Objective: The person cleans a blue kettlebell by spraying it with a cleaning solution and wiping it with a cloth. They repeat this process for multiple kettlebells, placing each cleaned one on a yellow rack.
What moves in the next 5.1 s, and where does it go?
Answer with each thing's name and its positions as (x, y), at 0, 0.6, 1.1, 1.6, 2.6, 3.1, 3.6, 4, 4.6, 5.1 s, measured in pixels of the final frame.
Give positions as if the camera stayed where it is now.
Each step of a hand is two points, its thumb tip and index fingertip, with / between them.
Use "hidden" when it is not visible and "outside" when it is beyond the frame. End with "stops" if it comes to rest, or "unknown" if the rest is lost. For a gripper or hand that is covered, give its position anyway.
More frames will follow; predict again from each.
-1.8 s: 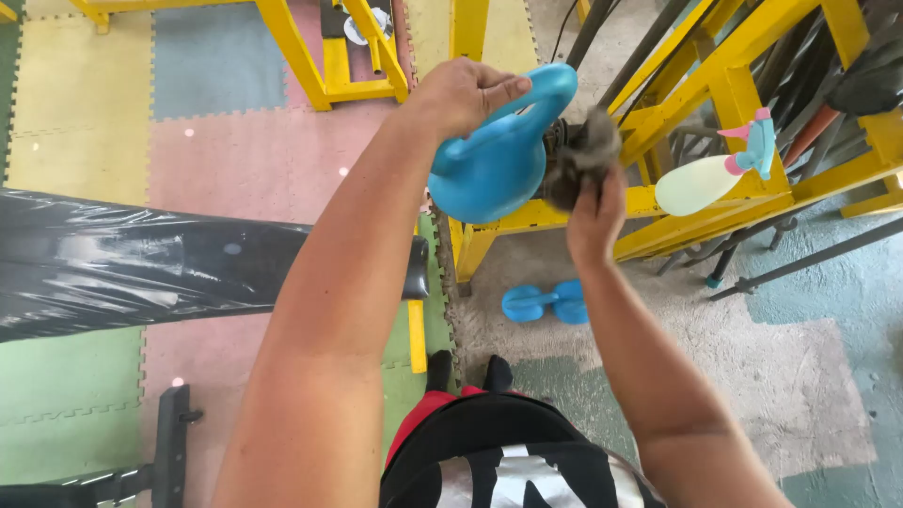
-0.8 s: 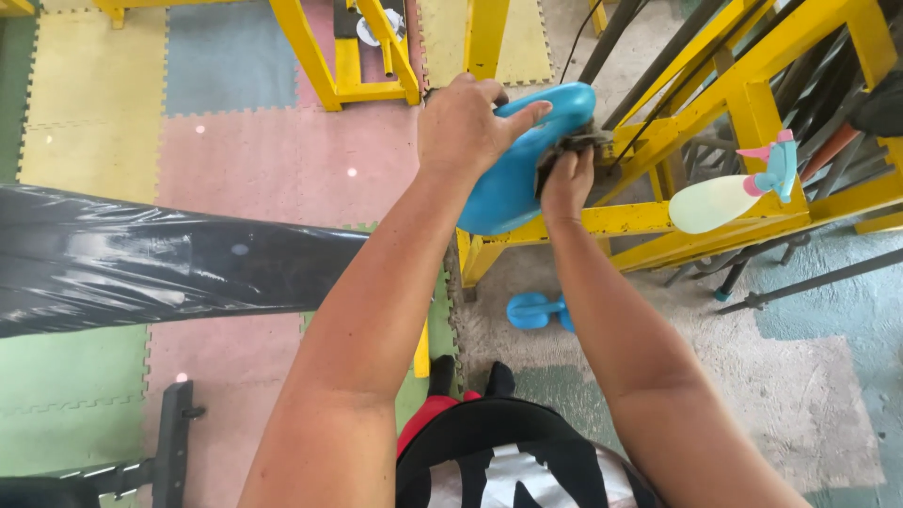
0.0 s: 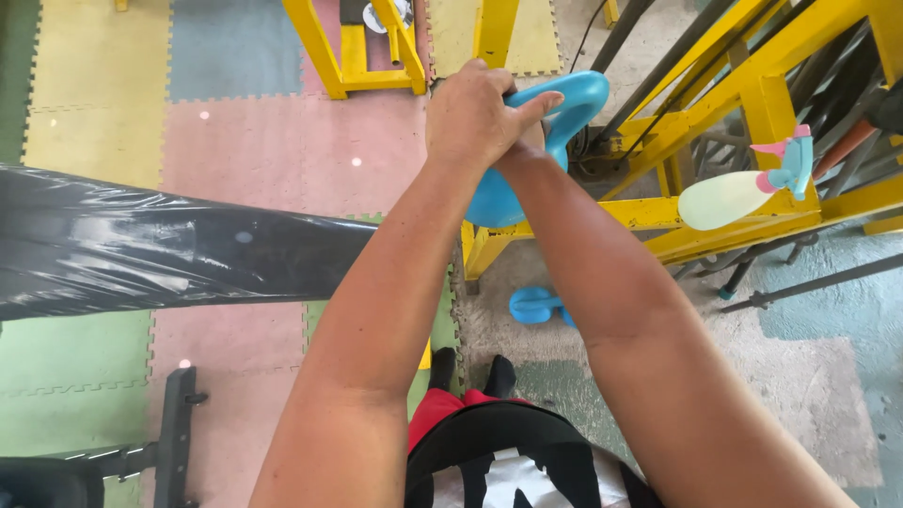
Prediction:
blue kettlebell: (519, 158) (510, 160) (513, 163) (510, 161) (496, 143) (498, 139) (495, 131) (493, 129) (507, 140) (529, 118)
dark gray-brown cloth: (559, 139) (538, 134) (533, 134) (540, 141) (555, 167) (557, 159) (559, 152) (547, 172) (582, 86) (612, 143)
left hand: (560, 104)/(506, 99) (555, 99)/(502, 97) (556, 97)/(501, 98) (557, 93)/(506, 89) (583, 134)/(540, 105) (570, 126)/(534, 93) (571, 115)/(534, 101) (568, 114)/(538, 94) (565, 183)/(545, 140) (576, 220)/(587, 148)
right hand: (463, 147)/(466, 116) (539, 154)/(532, 128) (542, 153)/(534, 123) (545, 160)/(541, 127) (571, 132)/(553, 123) (559, 123)/(541, 114) (565, 160)/(565, 152) (529, 185)/(545, 179) (622, 87)/(579, 70) (634, 164)/(612, 136)

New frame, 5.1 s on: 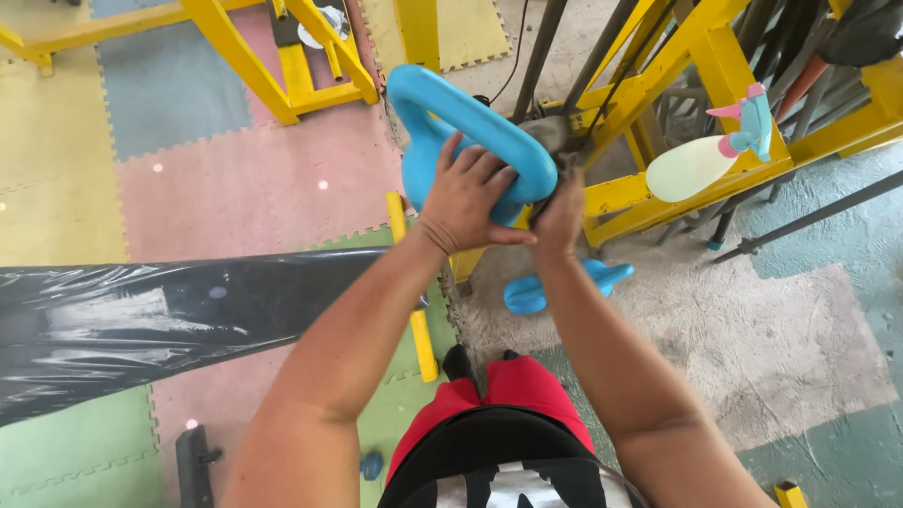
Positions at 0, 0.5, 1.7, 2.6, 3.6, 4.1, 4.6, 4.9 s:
blue kettlebell: (463, 152) (476, 154) (462, 165) (481, 217) (450, 156) (473, 159) (503, 245) (489, 220)
dark gray-brown cloth: (553, 155) (526, 139) (508, 213) (449, 146) (498, 43) (551, 78) (574, 248) (552, 229)
left hand: (531, 248)/(523, 176) (543, 219)/(525, 190) (482, 210)/(436, 180) (473, 222)/(455, 195) (373, 105)/(387, 112) (409, 138)/(415, 159) (470, 281)/(474, 280) (472, 273)/(461, 258)
right hand: (579, 172)/(552, 149) (542, 149)/(524, 139) (492, 236)/(516, 198) (461, 149)/(460, 128) (538, 8)/(505, 17) (606, 57)/(563, 56) (594, 227)/(568, 236) (562, 210)/(549, 216)

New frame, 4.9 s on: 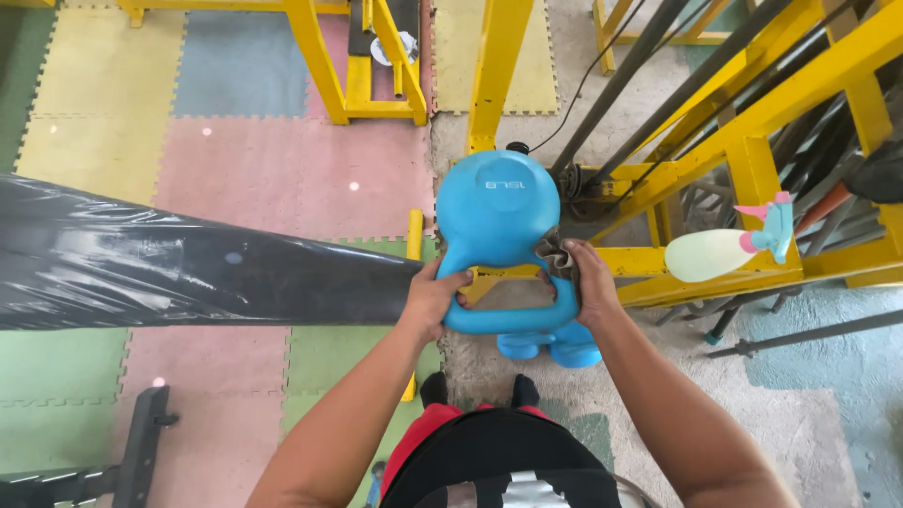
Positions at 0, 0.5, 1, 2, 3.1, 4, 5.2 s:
blue kettlebell: (499, 230) (494, 188) (493, 174) (482, 172) (472, 180) (497, 169) (497, 169)
dark gray-brown cloth: (556, 255) (545, 212) (546, 176) (490, 98) (449, 104) (574, 150) (644, 243)
white spray bottle with teal and pink nozzle: (721, 251) (721, 251) (721, 251) (721, 251) (721, 251) (721, 251) (795, 226)
left hand: (470, 274)/(464, 259) (461, 231)/(457, 211) (494, 209)/(430, 133) (490, 206)/(420, 140) (484, 217)/(402, 161) (529, 204)/(456, 124) (775, 248)/(774, 178)
right hand: (570, 240)/(556, 243) (536, 208)/(550, 196) (551, 174)/(563, 169) (491, 90)/(509, 93) (465, 111)/(463, 102) (593, 146)/(584, 143) (728, 249)/(771, 213)

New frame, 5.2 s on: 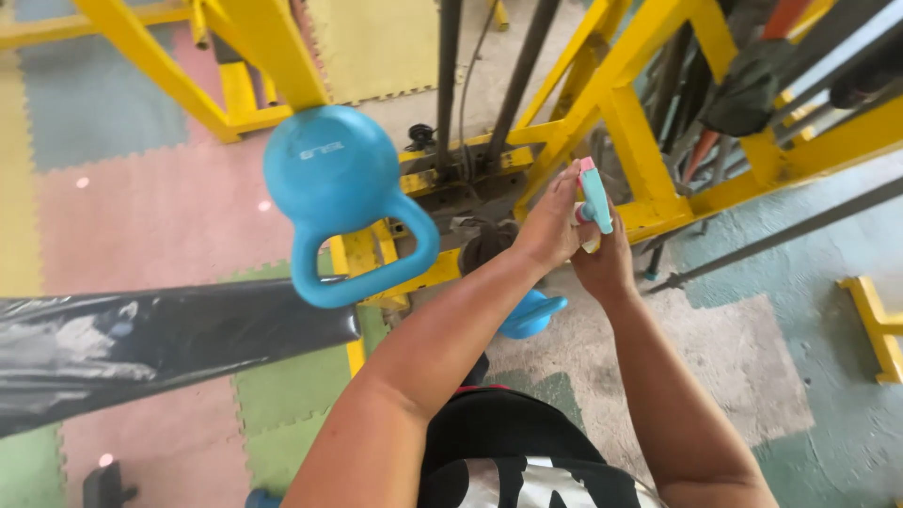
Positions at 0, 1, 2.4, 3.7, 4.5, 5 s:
blue kettlebell: (340, 192) (340, 192) (340, 192) (359, 229) stops
dark gray-brown cloth: (484, 243) (484, 243) (484, 243) (320, 241) (359, 181) (265, 228)
white spray bottle with teal and pink nozzle: (590, 220) (363, 314) (595, 218) (505, 285) stops
left hand: (599, 232)/(578, 162) (356, 246)/(347, 252) (598, 238)/(590, 170) (350, 285)/(259, 239) (356, 280)/(259, 239) (346, 262)/(304, 232)
right hand: (562, 240)/(588, 196) (337, 308)/(367, 267) (562, 245)/(575, 210) (339, 301)/(308, 258) (355, 199)/(364, 176) (270, 258)/(254, 239)

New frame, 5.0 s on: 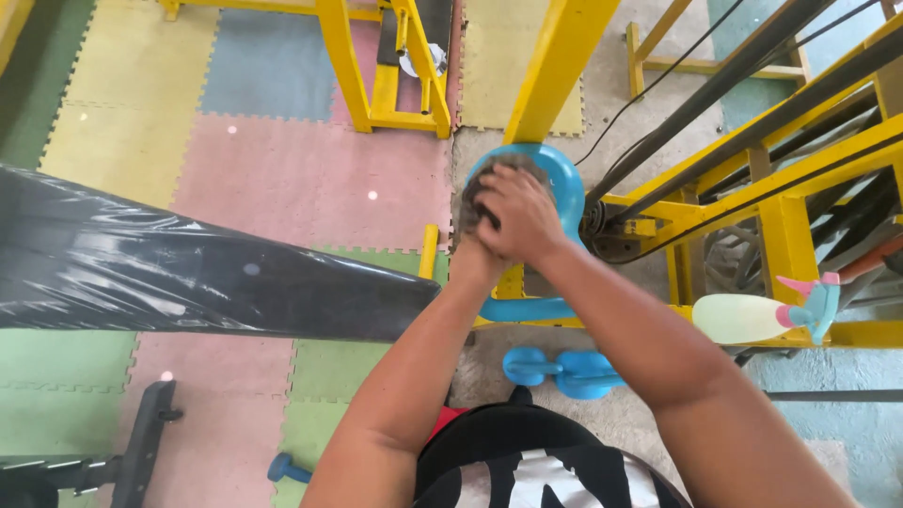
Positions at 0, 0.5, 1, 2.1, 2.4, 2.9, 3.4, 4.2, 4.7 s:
dark gray-brown cloth: (494, 189) (482, 153) (536, 186) (578, 169) (536, 181) (587, 163) (489, 194) (551, 228) (554, 190)
left hand: (515, 247)/(491, 206) (519, 250)/(460, 201) (523, 251)/(459, 194) (519, 247)/(456, 190) (527, 235)/(463, 196) (520, 254)/(460, 193) (504, 257)/(489, 231) (498, 258)/(468, 230) (532, 243)/(497, 149)
right hand: (487, 216)/(480, 195) (468, 174)/(470, 163) (552, 222)/(535, 195) (573, 184)/(581, 173) (512, 219)/(511, 187) (583, 179)/(587, 171) (489, 234)/(470, 216) (570, 256)/(544, 244) (553, 212)/(567, 180)

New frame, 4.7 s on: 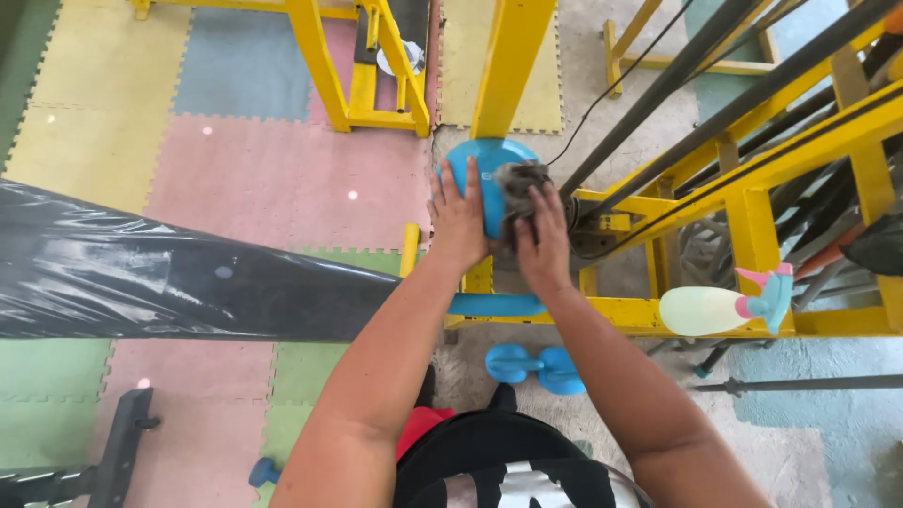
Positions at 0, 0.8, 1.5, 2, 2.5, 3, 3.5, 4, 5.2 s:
dark gray-brown cloth: (521, 198) (497, 163) (542, 207) (497, 152) (496, 241) (435, 216) (520, 228) (520, 204) (522, 229)
left hand: (503, 250)/(465, 157) (485, 218)/(452, 171) (509, 251)/(454, 160) (467, 202)/(425, 151) (497, 174)/(473, 160) (512, 175)/(485, 165) (500, 183)/(483, 166) (505, 247)/(450, 166) (507, 258)/(439, 193)
right hand: (521, 220)/(534, 188) (482, 190)/(483, 165) (538, 217)/(553, 203) (466, 173)/(464, 146) (511, 273)/(482, 256) (444, 260)/(426, 239) (544, 263)/(519, 253) (517, 240)/(523, 208) (535, 231)/(532, 215)

